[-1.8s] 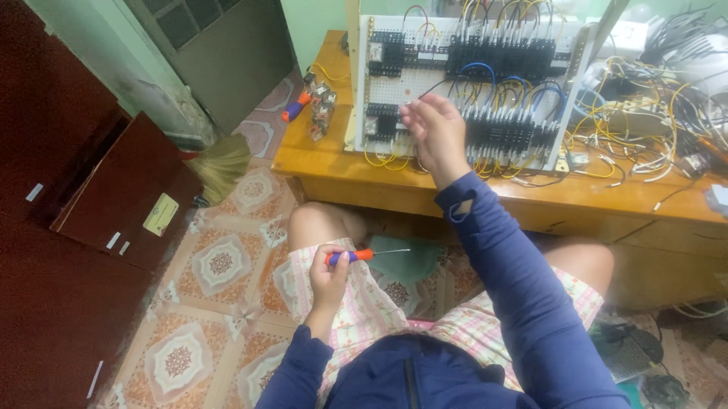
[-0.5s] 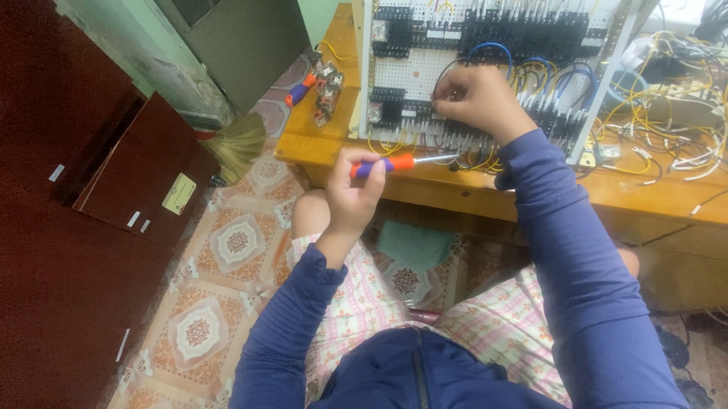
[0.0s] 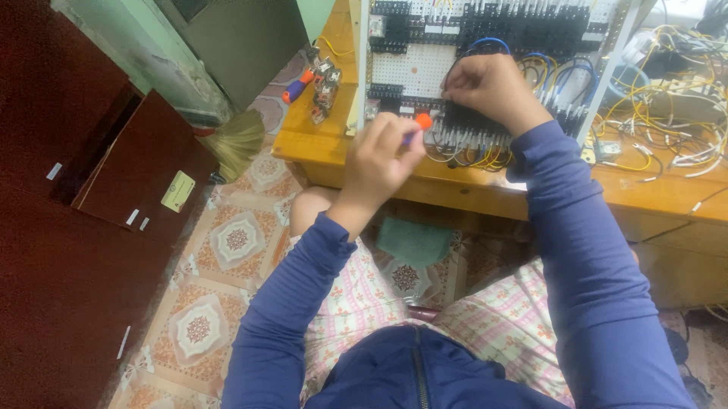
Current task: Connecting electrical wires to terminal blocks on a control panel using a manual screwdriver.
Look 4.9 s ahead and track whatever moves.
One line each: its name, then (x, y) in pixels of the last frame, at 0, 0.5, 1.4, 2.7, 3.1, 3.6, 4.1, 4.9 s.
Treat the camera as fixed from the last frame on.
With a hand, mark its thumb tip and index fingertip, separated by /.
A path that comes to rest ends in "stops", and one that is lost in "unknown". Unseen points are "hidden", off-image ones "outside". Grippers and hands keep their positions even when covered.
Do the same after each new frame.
orange and purple screwdriver: (421, 123) (439, 116) hidden (438, 121) (437, 127) (436, 131) (428, 125) (432, 131)
left hand: (418, 135)/(415, 131) (440, 144)/(446, 125) (432, 139)/(445, 106) (442, 139)/(440, 112) (444, 140)/(432, 117) (442, 146)/(434, 118) (433, 147)/(438, 125) (435, 149)/(426, 109)
right hand: (445, 95)/(449, 92) (450, 91)/(443, 89) (433, 104)/(432, 92) (441, 85)/(443, 78) (443, 85)/(443, 84) (442, 89)/(444, 81) (441, 92)/(437, 81) (442, 89)/(442, 86)

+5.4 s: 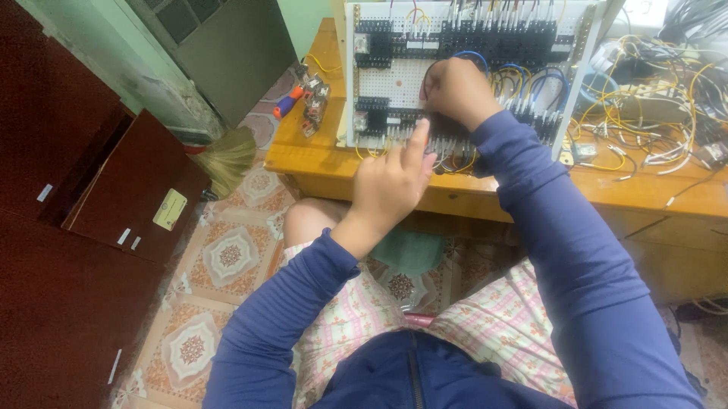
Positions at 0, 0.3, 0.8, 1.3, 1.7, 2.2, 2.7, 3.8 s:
orange and purple screwdriver: (427, 148) (426, 145) (424, 141) (423, 128) (422, 127) (423, 126) (425, 125) (432, 130)
left hand: (435, 157)/(423, 123) (418, 162)/(428, 114) (423, 149)/(428, 109) (427, 152)/(435, 132) (431, 141)/(441, 115) (413, 147)/(452, 121) (412, 140)/(449, 123) (432, 141)/(447, 130)

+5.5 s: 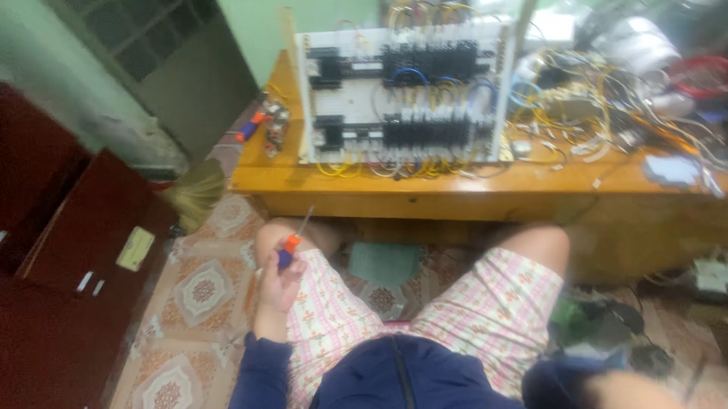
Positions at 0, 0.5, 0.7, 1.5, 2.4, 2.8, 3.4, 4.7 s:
orange and purple screwdriver: (292, 242) (296, 243) (297, 244) (305, 243) (308, 245) stops
left hand: (274, 251)/(287, 240) (275, 251)/(291, 242) (276, 253)/(292, 242) (284, 250)/(298, 240) (285, 251)/(300, 241) stops
right hand: outside/(591, 408) (579, 135)/(572, 127) (560, 129)/(565, 150) (558, 128)/(560, 139) (590, 56)/(604, 55) (557, 71)/(554, 71) (596, 45)/(603, 39) (604, 123)/(611, 126)

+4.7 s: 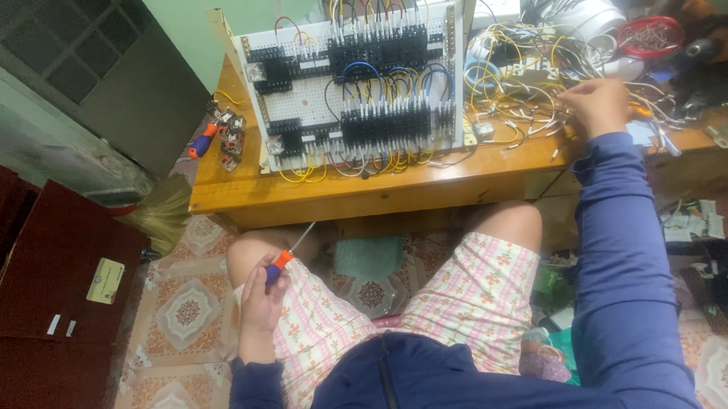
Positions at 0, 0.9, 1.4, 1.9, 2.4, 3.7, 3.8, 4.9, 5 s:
orange and purple screwdriver: (283, 259) (288, 263) (289, 262) (290, 262) (296, 261) (318, 132) (326, 131) (344, 131) (346, 131)
short yellow wire: (561, 100) (404, 195) (391, 171) (388, 127) (352, 89) (322, 88) (327, 89) (322, 102) (321, 93)
left hand: (259, 268)/(273, 255) (266, 270)/(272, 261) (264, 269)/(272, 263) (266, 269)/(273, 263) (272, 266)/(280, 261) (321, 145)/(316, 130) (327, 145)/(323, 131) (358, 154)/(353, 122) (358, 148)/(356, 126)
right hand: (555, 96)/(562, 97) (425, 198)/(414, 196) (397, 185)/(388, 166) (417, 161)/(418, 133) (362, 102)/(360, 87) (343, 106)/(345, 100) stops

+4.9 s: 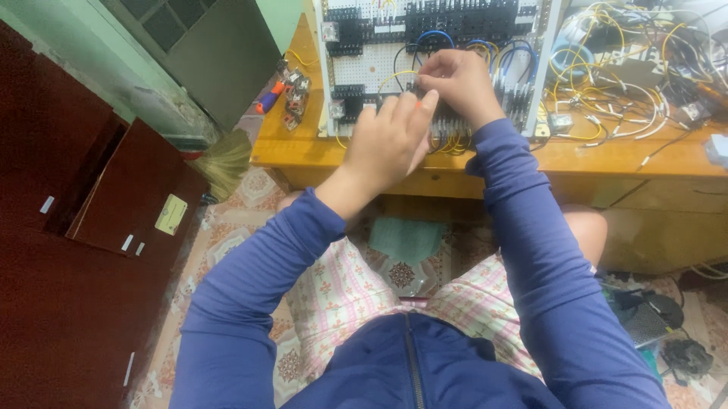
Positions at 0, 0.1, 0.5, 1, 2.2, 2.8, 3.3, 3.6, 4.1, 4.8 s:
orange and purple screwdriver: (420, 105) (423, 105) hidden hidden hidden (404, 105) (405, 103) (406, 102) (403, 98) (416, 95)
short yellow wire: (399, 73) (400, 64) (401, 60) (401, 57) (399, 55) (400, 57) (402, 62) (403, 69) (401, 65) (398, 63)
left hand: (429, 132)/(431, 96) (431, 125)/(434, 101) (431, 108)/(422, 80) (436, 111)/(419, 80) (438, 98)/(422, 90) (412, 101)/(400, 100) (414, 99)/(400, 100) (415, 97)/(404, 98) (412, 92)/(401, 91) (418, 103)/(418, 72)

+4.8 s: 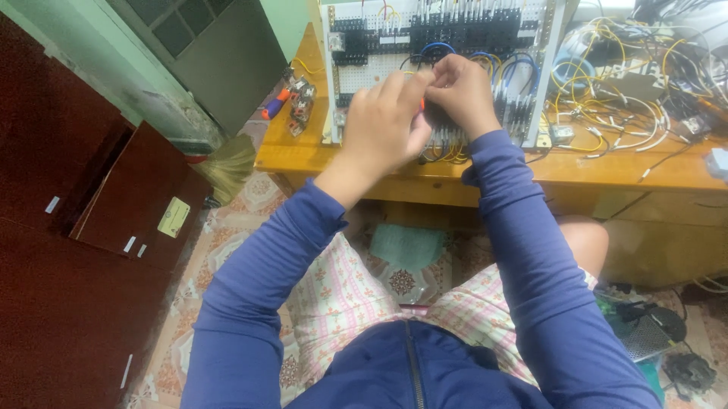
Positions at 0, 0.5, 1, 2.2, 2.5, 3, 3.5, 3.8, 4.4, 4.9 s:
orange and purple screwdriver: (422, 105) hidden hidden hidden hidden hidden (282, 190) (273, 220) (365, 135) (385, 116)
short yellow wire: (404, 73) (402, 71) (402, 72) (400, 70) (400, 72) (402, 74) (405, 75) (408, 75) (421, 67) (420, 66)
left hand: (424, 112)/(425, 82) (428, 106)/(427, 77) (419, 110)/(457, 85) (434, 101)/(444, 67) (435, 98)/(444, 67) (424, 95)/(427, 65) (268, 199)/(261, 194) (257, 228)/(254, 227) (365, 147)/(357, 135) (385, 128)/(383, 116)
right hand: (432, 91)/(432, 82) (433, 89)/(434, 82) (440, 81)/(432, 81) (437, 81)/(437, 90) (439, 80)/(431, 86) (430, 83)/(429, 80) (415, 102)/(416, 101) (383, 98)/(386, 98) (408, 97)/(413, 91) (404, 93)/(409, 88)

